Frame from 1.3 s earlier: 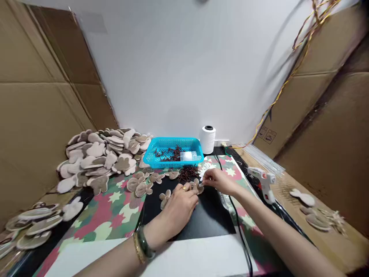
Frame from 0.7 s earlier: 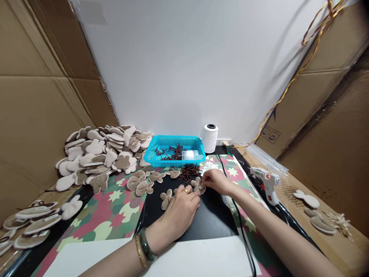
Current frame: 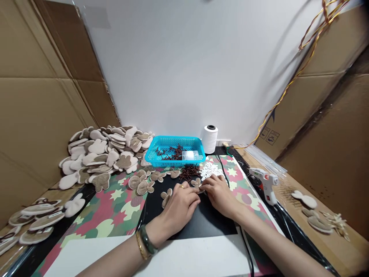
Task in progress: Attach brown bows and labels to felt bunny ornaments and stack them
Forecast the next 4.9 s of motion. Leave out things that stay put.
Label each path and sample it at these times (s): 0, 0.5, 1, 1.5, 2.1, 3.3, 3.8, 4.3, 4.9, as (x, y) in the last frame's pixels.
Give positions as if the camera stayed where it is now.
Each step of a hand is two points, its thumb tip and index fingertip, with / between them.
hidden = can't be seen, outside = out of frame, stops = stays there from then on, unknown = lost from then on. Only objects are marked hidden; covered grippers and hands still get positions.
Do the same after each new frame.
small white label: hidden (192, 187) (188, 186) (186, 193) hidden (186, 193) stops
small white label: hidden hidden hidden hidden hidden hidden (175, 190) (172, 191) (173, 199)
left hand: (199, 199)/(202, 204) (192, 186)/(196, 190) (178, 192)/(181, 197) (177, 202)/(182, 206) (178, 203)/(181, 206) (172, 186)/(175, 189) (178, 188)/(179, 199) (170, 189)/(174, 198) (158, 213)/(167, 209)
right hand: (208, 189)/(200, 193) (192, 190)/(195, 193) (191, 186)/(192, 189) (193, 190)/(190, 195) (188, 199)/(184, 202) (212, 166)/(210, 170) (182, 198)/(174, 198) (176, 191)/(174, 194) (180, 196)/(176, 199)

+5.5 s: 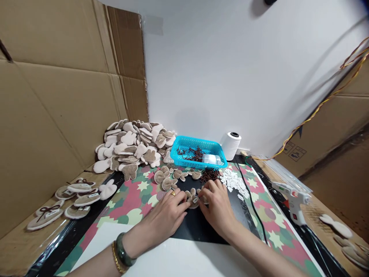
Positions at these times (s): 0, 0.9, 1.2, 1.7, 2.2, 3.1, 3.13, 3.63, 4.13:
thin brown bow: hidden hidden (210, 180) (212, 188) (197, 191) (191, 194) stops
left hand: (183, 210)/(192, 208) (184, 209)/(193, 208) (184, 208)/(192, 207) (192, 183)/(196, 181) (197, 190)/(197, 188) (187, 191)/(189, 191) (187, 191)/(189, 191) (189, 201)/(196, 199) (190, 201)/(196, 201)
right hand: (200, 198)/(199, 200) (218, 180)/(215, 184) (211, 184)/(211, 187) (214, 189)/(213, 193) (201, 189)/(199, 191) (194, 192)/(193, 193) stops

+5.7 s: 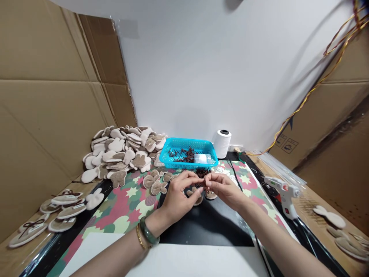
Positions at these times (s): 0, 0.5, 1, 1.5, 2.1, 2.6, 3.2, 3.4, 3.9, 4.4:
thin brown bow: (204, 185) (201, 186) (202, 189) (204, 211) (202, 195) (196, 191) (194, 191) stops
left hand: (201, 187)/(205, 182) (196, 186)/(197, 190) (197, 188)/(199, 192) (189, 178)/(190, 183) (198, 192)/(200, 192) (192, 190)/(195, 191) stops
right hand: (206, 183)/(206, 186) (204, 185)/(205, 189) (206, 188)/(205, 191) (212, 206)/(208, 211) (208, 197)/(206, 200) (203, 193)/(199, 193) (201, 195)/(196, 197) (200, 195)/(195, 195) (198, 194)/(194, 196) (197, 201)/(196, 203)

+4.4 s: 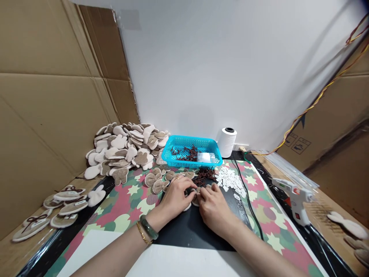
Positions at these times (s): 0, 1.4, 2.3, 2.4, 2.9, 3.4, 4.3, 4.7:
thin brown bow: hidden (201, 185) (207, 193) (205, 193) (205, 189) (207, 187) (213, 188) (213, 188)
left hand: (193, 192)/(198, 190) (202, 186)/(202, 187) (208, 193)/(203, 192) (208, 193)/(201, 194) (204, 187)/(203, 185) (210, 187)/(204, 186) (211, 186)/(212, 187) (210, 188)/(214, 189)
right hand: (200, 201)/(199, 203) (204, 183)/(204, 189) (204, 186)/(206, 195) (203, 187)/(205, 196) (205, 185)/(207, 192) (215, 185)/(217, 189) (217, 191)/(214, 192) (217, 192)/(212, 191)

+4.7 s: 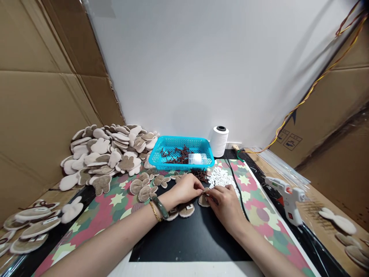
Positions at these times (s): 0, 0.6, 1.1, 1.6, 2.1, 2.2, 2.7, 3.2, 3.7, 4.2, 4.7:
brown felt bunny ornament: (204, 200) (204, 200) (205, 201) (205, 198) (210, 195) (207, 194) (195, 191) (205, 194) (221, 181) (213, 188) (219, 180)
small white label: hidden hidden hidden hidden (213, 198) (208, 197) (198, 192) hidden hidden hidden hidden
thin brown bow: (205, 192) (204, 193) (206, 196) (206, 194) (209, 193) (205, 190) (195, 186) (206, 191) (220, 178) (213, 185) (219, 177)
left hand: (202, 192)/(206, 193) (201, 193)/(205, 194) (201, 196)/(208, 195) (207, 191)/(206, 197) (211, 195)/(208, 197) (209, 193)/(206, 195) (199, 187)/(197, 187) (203, 188)/(205, 204) outside (215, 204)/(212, 194) (230, 258)/(230, 249)
right hand: (209, 196)/(204, 195) (207, 197)/(206, 203) (209, 200)/(212, 200) (207, 201)/(211, 196) (201, 205)/(200, 199) (201, 205)/(202, 211) (210, 223)/(215, 224) (211, 199)/(211, 198) (225, 185)/(226, 186) (221, 193)/(220, 190) (225, 184)/(222, 183)

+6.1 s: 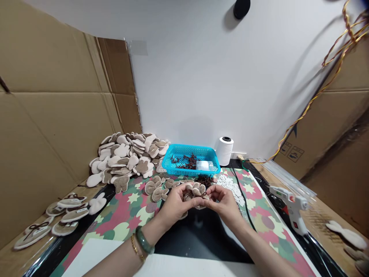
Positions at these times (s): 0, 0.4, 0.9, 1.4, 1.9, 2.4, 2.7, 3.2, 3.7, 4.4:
brown felt bunny ornament: (201, 196) (198, 198) (196, 198) (172, 180) (175, 184) (194, 194) (190, 196) (92, 207) (91, 214) (72, 219)
brown felt bunny ornament: (190, 192) (185, 194) (183, 193) (161, 177) (168, 183) (185, 191) (180, 194) (85, 202) (76, 211) (60, 224)
brown felt bunny ornament: (183, 215) (183, 215) (183, 215) (179, 211) (188, 201) (199, 199) (196, 200) (101, 211) (99, 217) (89, 212)
thin brown bow: hidden hidden hidden (179, 208) (188, 201) (200, 198) (197, 198) (146, 206) (99, 213) (89, 211)
thin brown bow: (202, 195) (199, 197) (198, 198) hidden hidden hidden hidden hidden hidden (72, 219)
brown felt bunny ornament: hidden hidden hidden hidden hidden (158, 195) (158, 195) (158, 195) (156, 196) (185, 213)
left hand: (204, 195)/(202, 191) (202, 198)/(197, 193) (199, 195)/(195, 183) (178, 175)/(172, 172) (186, 183)/(181, 178) (201, 203)/(195, 186) (200, 201)/(194, 189) (110, 208)/(106, 182) (96, 213)/(106, 200) (147, 208)/(157, 199)
right hand: (199, 201)/(206, 197) (197, 202)/(205, 192) (196, 203)/(204, 192) (184, 208)/(193, 209) (185, 210)/(195, 203) (195, 204)/(202, 203) (195, 205)/(200, 202) (174, 216)/(177, 219) (150, 204)/(148, 186) (188, 216)/(174, 216)

